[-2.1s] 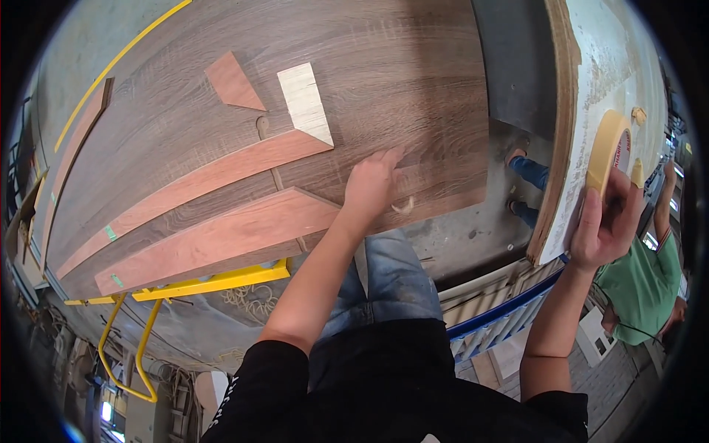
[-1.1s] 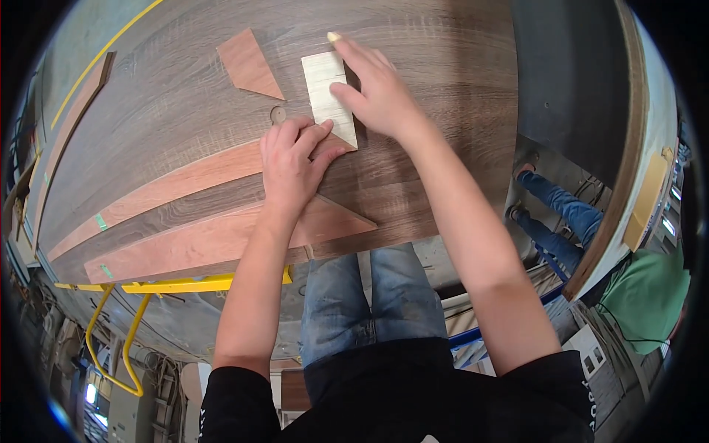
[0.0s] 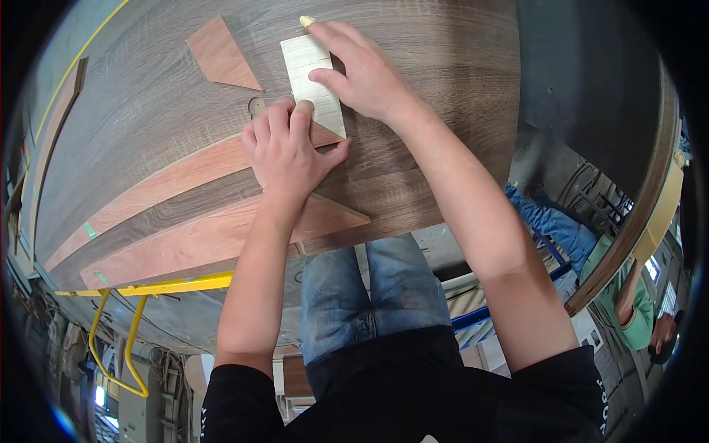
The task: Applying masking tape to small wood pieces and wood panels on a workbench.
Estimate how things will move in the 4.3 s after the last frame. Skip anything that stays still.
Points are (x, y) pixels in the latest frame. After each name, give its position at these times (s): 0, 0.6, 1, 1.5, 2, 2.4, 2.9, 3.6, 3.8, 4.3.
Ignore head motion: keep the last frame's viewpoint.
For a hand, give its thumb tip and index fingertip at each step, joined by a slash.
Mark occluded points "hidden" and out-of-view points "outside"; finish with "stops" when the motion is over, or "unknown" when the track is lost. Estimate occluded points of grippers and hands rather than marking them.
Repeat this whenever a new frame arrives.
long narrow mitred wood strip: (166, 183) (169, 182) (165, 183) (166, 182) (161, 181) (159, 179) (159, 179) (159, 183) (160, 175) (119, 210)
left hand: (341, 139)/(309, 104) (338, 138)/(309, 106) (338, 137)/(308, 108) (339, 134)/(306, 104) (325, 132)/(304, 106) (326, 130)/(301, 98) (325, 132)/(304, 96) (321, 132)/(300, 97) (326, 130)/(308, 95) (315, 118)/(303, 78)
right hand: (310, 74)/(310, 25) (310, 73)/(306, 25) (307, 71)/(304, 24) (303, 69)/(298, 24) (304, 69)/(299, 23) (306, 72)/(302, 24) (312, 73)/(311, 22) (339, 126)/(353, 80) (340, 125)/(363, 80) (369, 312)/(404, 305)

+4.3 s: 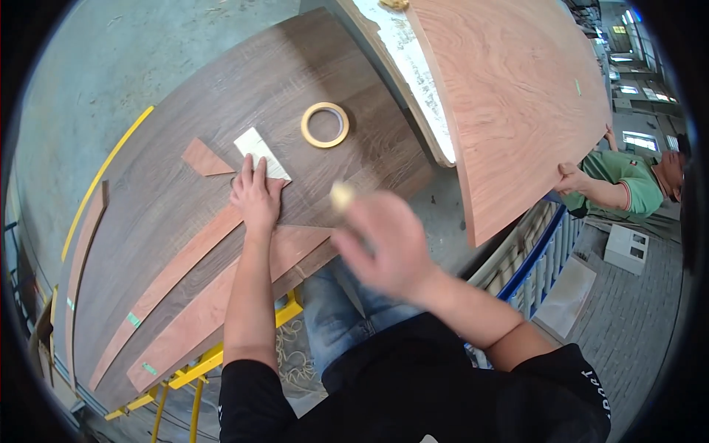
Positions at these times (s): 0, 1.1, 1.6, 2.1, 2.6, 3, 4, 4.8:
roll of yellow masking tape: (325, 124) (441, 318) (428, 316) (436, 316) (385, 334) (380, 397) outside (385, 414)
left hand: (281, 181)/(263, 158) (333, 21)/(313, 2) (165, 49)/(165, 39) (269, 411)/(267, 405) (280, 395)/(276, 393) (370, 390)/(368, 379) outside (368, 414)/(365, 415)
right hand: (338, 241)/(336, 206) (434, 324)/(446, 309) (423, 322)/(437, 304) (434, 319)/(442, 300) (391, 343)/(399, 319) (392, 408)/(401, 381) outside (381, 414)/(390, 399)

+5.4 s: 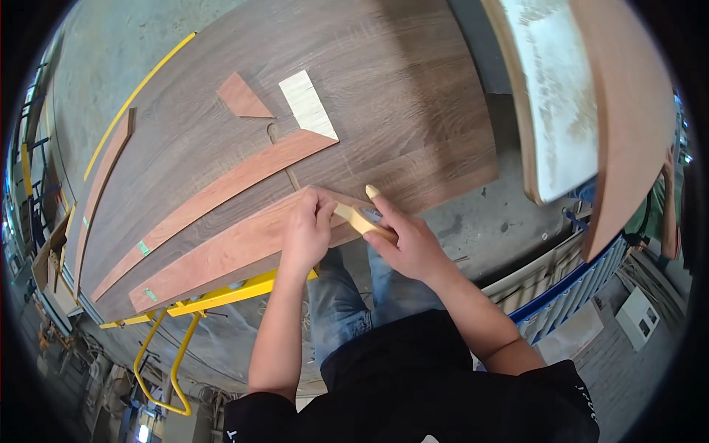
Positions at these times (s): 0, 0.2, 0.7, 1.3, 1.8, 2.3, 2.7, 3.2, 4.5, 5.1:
roll of yellow masking tape: (371, 226) (374, 191) (385, 118) (377, 116) (376, 116) (353, 132) (343, 142) (335, 144) (364, 150) (372, 147)
left hand: (327, 202)/(325, 203) (313, 166)/(308, 154) (306, 151)/(296, 128) (305, 148)/(312, 126) (306, 148)/(312, 127) (305, 149)/(295, 127) (303, 145)/(301, 136) (304, 133)/(300, 136) (324, 131)/(312, 129) (332, 141)/(323, 133)
right hand: (366, 241)/(372, 192) (372, 207)/(378, 164) (363, 138)/(368, 109) (354, 137)/(350, 104) (352, 144)/(347, 115) (367, 152)/(372, 109) (348, 151)/(342, 100) (332, 149)/(329, 101) (352, 150)/(357, 115) (347, 149)/(349, 117)

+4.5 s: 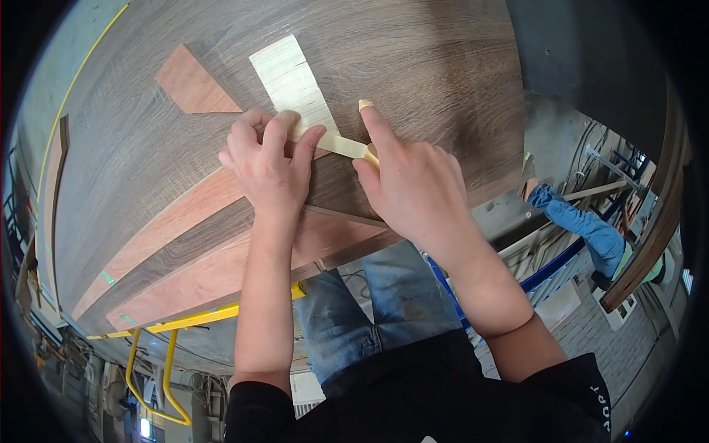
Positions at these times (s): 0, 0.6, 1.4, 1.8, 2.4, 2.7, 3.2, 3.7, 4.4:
roll of yellow masking tape: (382, 164) (393, 160) (408, 155) (406, 152) (412, 154) (412, 151) (429, 150) (431, 154) hidden
left hand: (317, 128)/(299, 126) (328, 140)/(315, 130) (332, 140)/(321, 140) (334, 142)/(323, 138) (330, 141)/(320, 141) (330, 141)/(319, 140) (334, 139)/(323, 138) stops
right hand: (363, 163)/(370, 107) (355, 158)/(357, 109) (363, 167)/(360, 124) (366, 169)/(357, 126) (364, 165)/(349, 117) (359, 158)/(340, 105) (360, 143)/(330, 104) (352, 141)/(326, 93) (372, 166)/(356, 133)

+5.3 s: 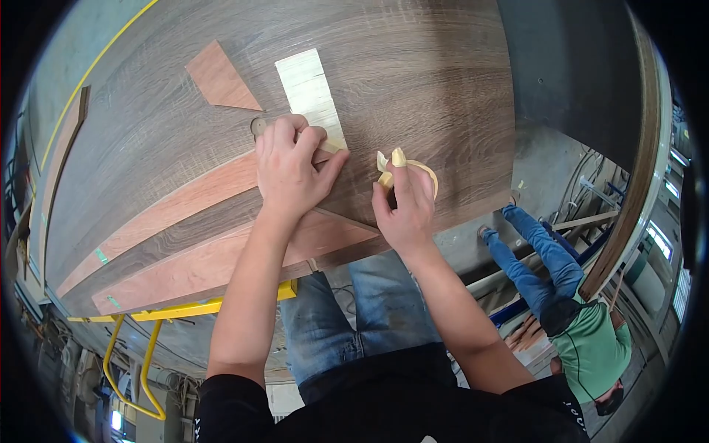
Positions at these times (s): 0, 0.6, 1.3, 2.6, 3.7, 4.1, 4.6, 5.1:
roll of yellow masking tape: (408, 186) (424, 160) (424, 158) (426, 148) stops
long narrow mitred wood strip: (181, 199) (181, 199) (175, 205) (167, 207) (157, 233) (142, 239) (151, 217) (165, 205)
short mitred wood piece, one pale face and one reddish face: (309, 94) (309, 94) (308, 98) (313, 96) (329, 104) (332, 94) (356, 170) (344, 154)
left hand: (339, 152)/(323, 138) (337, 156)/(346, 126) (311, 145)/(292, 133) (302, 172)/(271, 125) (230, 221)/(204, 189) (214, 224)/(187, 197) (200, 193)/(198, 190) (244, 180)/(241, 156)
right hand: (379, 186)/(395, 152) (389, 166)/(391, 136) (388, 165)/(392, 138) (389, 156)/(395, 130) (338, 163)/(355, 108) (337, 165)/(348, 99) (334, 122)/(314, 77) (376, 148)/(377, 113)

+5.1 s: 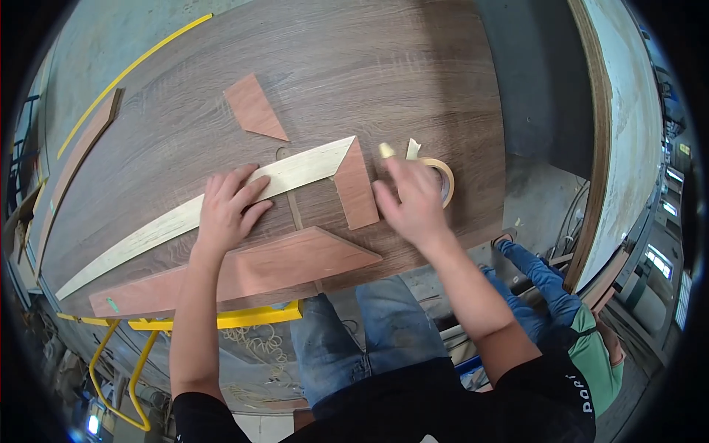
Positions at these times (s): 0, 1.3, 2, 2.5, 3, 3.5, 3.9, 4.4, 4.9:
roll of yellow masking tape: (430, 183) (430, 183) (430, 183) (430, 183) (430, 183) (430, 183) (423, 175) (389, 179) (371, 140)
long narrow mitred wood strip: (184, 217) (206, 204) (198, 210) stops
left hand: (265, 202)/(265, 180) (337, 172)/(322, 164) (330, 175)/(323, 153) (318, 182)/(314, 146) (338, 180)/(326, 145) (351, 174)/(327, 143) (345, 172)/(325, 139) (344, 190)/(345, 191) (339, 177)/(335, 188)
right hand: (383, 181)/(385, 151) (354, 179)/(372, 137) (392, 218)/(415, 181) (338, 198)/(361, 147) (340, 193)/(358, 146) (367, 206)/(392, 160) (418, 206)/(428, 166) (410, 199)/(385, 146) (361, 146)/(347, 109)

